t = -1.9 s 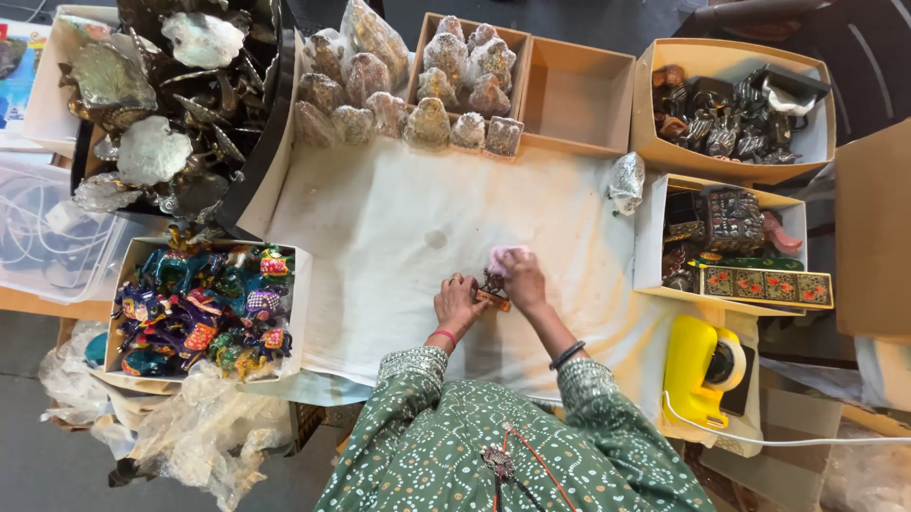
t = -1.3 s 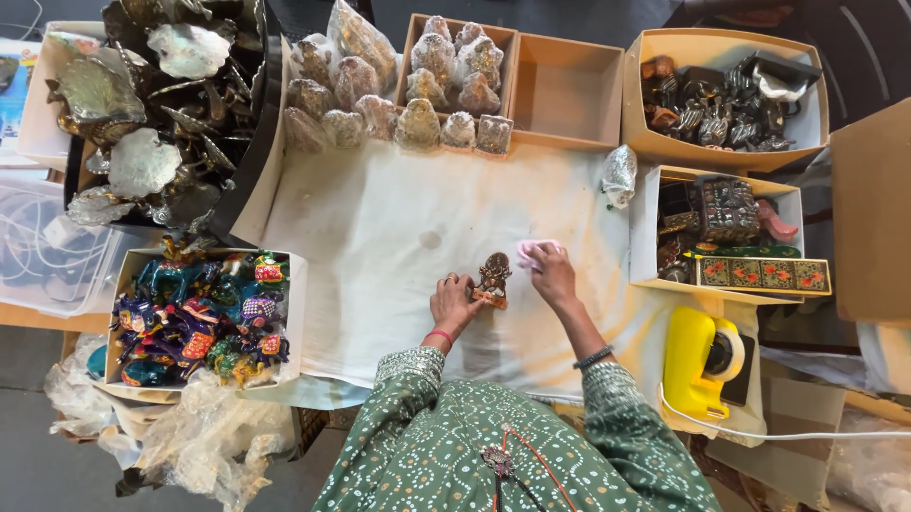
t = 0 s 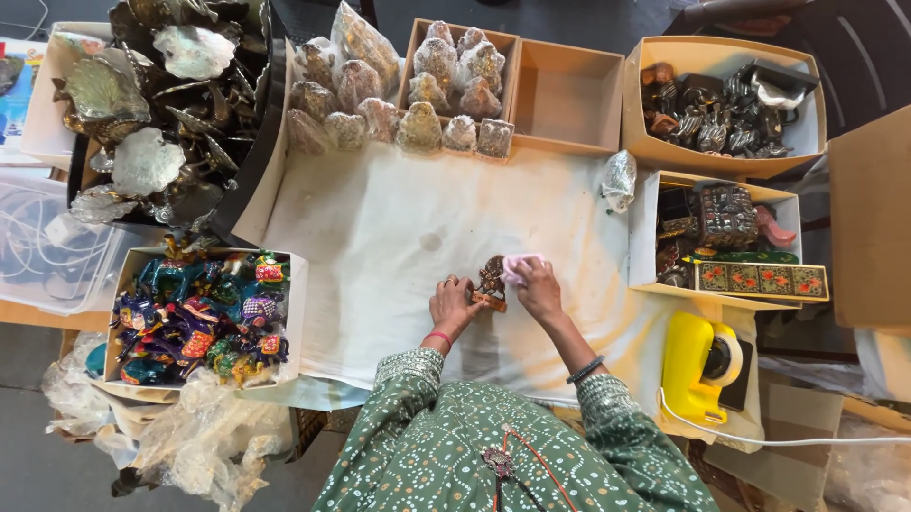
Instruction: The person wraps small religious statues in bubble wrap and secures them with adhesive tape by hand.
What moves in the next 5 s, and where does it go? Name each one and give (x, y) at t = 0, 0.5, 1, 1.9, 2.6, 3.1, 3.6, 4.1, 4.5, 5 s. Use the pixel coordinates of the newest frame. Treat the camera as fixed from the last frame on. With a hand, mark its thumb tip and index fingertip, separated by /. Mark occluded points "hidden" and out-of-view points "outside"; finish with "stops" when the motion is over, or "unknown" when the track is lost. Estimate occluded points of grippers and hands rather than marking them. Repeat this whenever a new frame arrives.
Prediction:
small bronze statue: (491, 284) (491, 286) (478, 290) (489, 279) (494, 283) (488, 268) (501, 271) stops
pink cloth: (518, 269) (510, 265) (493, 267) (590, 315) (635, 328) stops
left hand: (487, 306)/(472, 291) (487, 305)/(472, 291) (485, 306)/(470, 289) (479, 302)/(461, 290) (470, 340)/(463, 314) (277, 335)/(270, 329) (374, 311)/(375, 281) outside outside/(530, 482) (276, 422)/(250, 431)
right hand: (521, 284)/(511, 267) (511, 280)/(501, 266) (483, 289)/(479, 267) (579, 332)/(579, 320) (497, 316)/(497, 289) (499, 294)/(503, 275) (512, 298)/(519, 278) stops

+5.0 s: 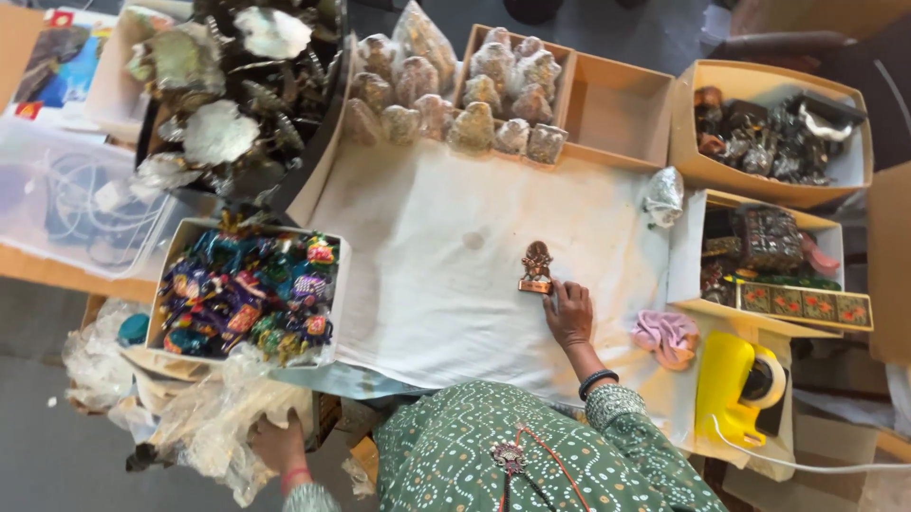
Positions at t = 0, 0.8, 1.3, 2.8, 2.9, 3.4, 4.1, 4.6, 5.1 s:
bubble wrap sheet: hidden hidden hidden (447, 257) (461, 255) (471, 291) (487, 289) (474, 280) (488, 283)
left hand: (293, 403)/(265, 410) (328, 376)/(303, 384) (291, 383)/(256, 390) (436, 262)/(463, 247) (455, 265)/(474, 260) (421, 269)/(419, 278) (466, 280)/(466, 288) (437, 265)/(454, 264) (454, 276)/(457, 286)
right hand: (544, 298)/(552, 278) (543, 289)/(551, 275) (551, 289)/(557, 275) (517, 295)/(520, 268) (507, 302)/(506, 268) (521, 284)/(514, 284) (519, 281)/(512, 284) (506, 292)/(503, 290) (524, 282)/(522, 283)

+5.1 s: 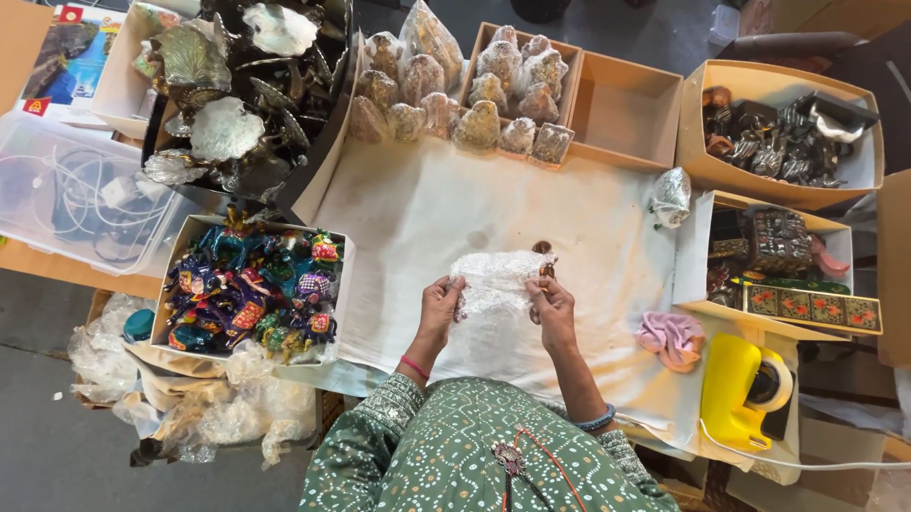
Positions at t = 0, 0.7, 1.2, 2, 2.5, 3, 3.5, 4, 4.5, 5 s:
bubble wrap sheet: (497, 284) (476, 291) (482, 287) (483, 279) (477, 271) (479, 286) (483, 284) (479, 298) (486, 294) (489, 297)
left hand: (463, 277)/(466, 287) (444, 294)/(442, 297) (448, 303)/(447, 299) (440, 298)/(441, 297) (462, 303)/(464, 287) (432, 310)/(432, 304) (426, 263)/(425, 255) (433, 295)/(418, 263) (495, 313)/(494, 284) (487, 307)/(497, 284)
right hand: (533, 284)/(530, 284) (510, 324)/(511, 325) (512, 326)/(518, 321) (522, 314)/(529, 300) (497, 284)/(481, 260) (512, 284)/(519, 265) (540, 299)/(548, 285) (508, 324)/(510, 306) (493, 319)/(500, 294) (501, 325)/(504, 321)

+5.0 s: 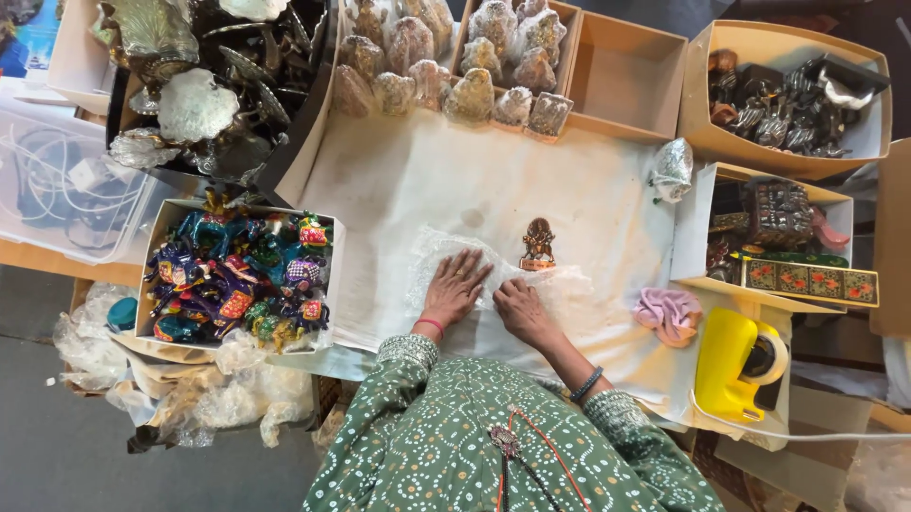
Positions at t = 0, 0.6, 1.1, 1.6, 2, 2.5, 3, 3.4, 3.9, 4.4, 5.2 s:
bubble wrap sheet: (484, 276) (483, 280) (486, 285) (484, 287) (493, 289) (483, 289) (488, 287) (461, 281) (461, 278) stops
left hand: (481, 286)/(491, 262) (476, 292)/(490, 267) (485, 297)/(489, 265) (485, 299)/(491, 266) (486, 301)/(492, 267) (486, 301)/(489, 265) (481, 307)/(490, 267) (479, 292)/(475, 276) (498, 304)/(508, 267) (494, 289)/(504, 264) (431, 261)/(421, 253)
right hand: (496, 305)/(499, 300) (496, 343)/(502, 339) (489, 323)/(495, 306) (491, 337)/(501, 336) (540, 339)/(539, 326) (504, 336)/(513, 340) (569, 331)/(575, 310) (503, 300)/(509, 291) (499, 306)/(508, 317) (514, 350)/(533, 362) (566, 281)/(580, 262)

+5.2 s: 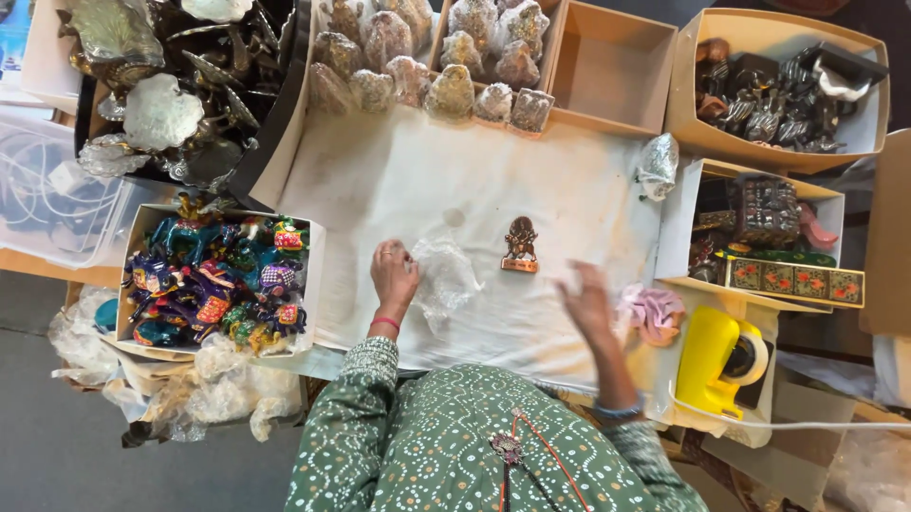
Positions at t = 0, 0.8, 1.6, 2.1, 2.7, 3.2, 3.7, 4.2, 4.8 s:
small bronze statue: (520, 245) (520, 245) (520, 245) (520, 245) (518, 241) (516, 244) (506, 258) (503, 266) (518, 273)
bubble wrap sheet: (443, 277) (487, 281) (508, 241) (514, 243) (516, 238) (512, 237) (501, 248) (498, 256) (509, 263)
left hand: (417, 264)/(407, 256) (463, 269)/(466, 270) (487, 256)/(481, 247) (479, 249)/(466, 228) (499, 272)/(500, 255) (488, 277)/(483, 266) (486, 270)/(491, 280) (483, 275)/(484, 283) (493, 285)/(496, 287)
right hand: (556, 282)/(570, 262) (524, 262)/(520, 264) (554, 220)/(564, 206) (528, 282)/(527, 265) (524, 274)/(527, 261) (520, 277)/(525, 265) (506, 290)/(510, 279) (529, 277)/(533, 259) (535, 254)/(524, 250)

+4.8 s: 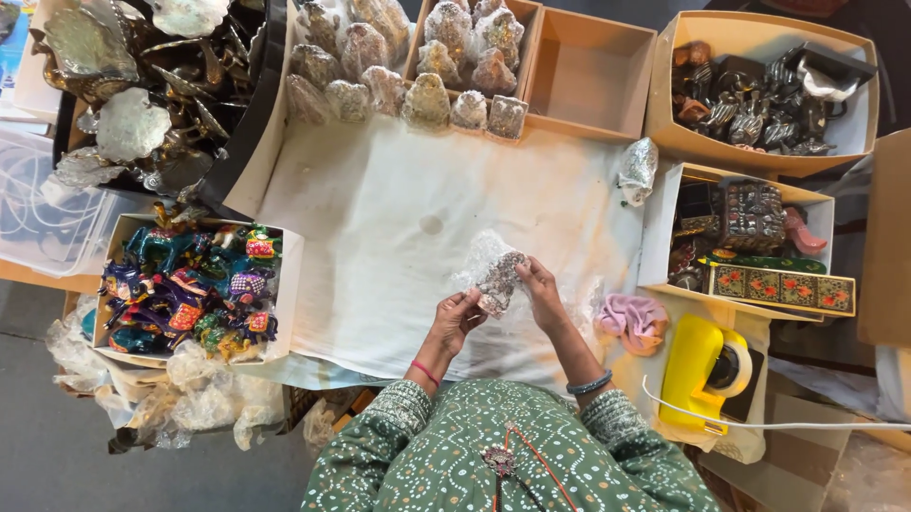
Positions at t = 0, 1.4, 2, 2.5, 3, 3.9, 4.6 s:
left hand: (476, 294)/(479, 296) (464, 288)/(467, 279) (484, 250)/(457, 236) (491, 261)/(490, 260) (501, 300)/(502, 276) (497, 296)/(503, 278) (489, 304)/(510, 276)
right hand: (518, 263)/(507, 258) (499, 286)/(506, 289) (525, 257)/(539, 251) (508, 285)/(503, 275) (514, 266)/(514, 239) (521, 309)/(534, 283) (539, 301)/(537, 287)

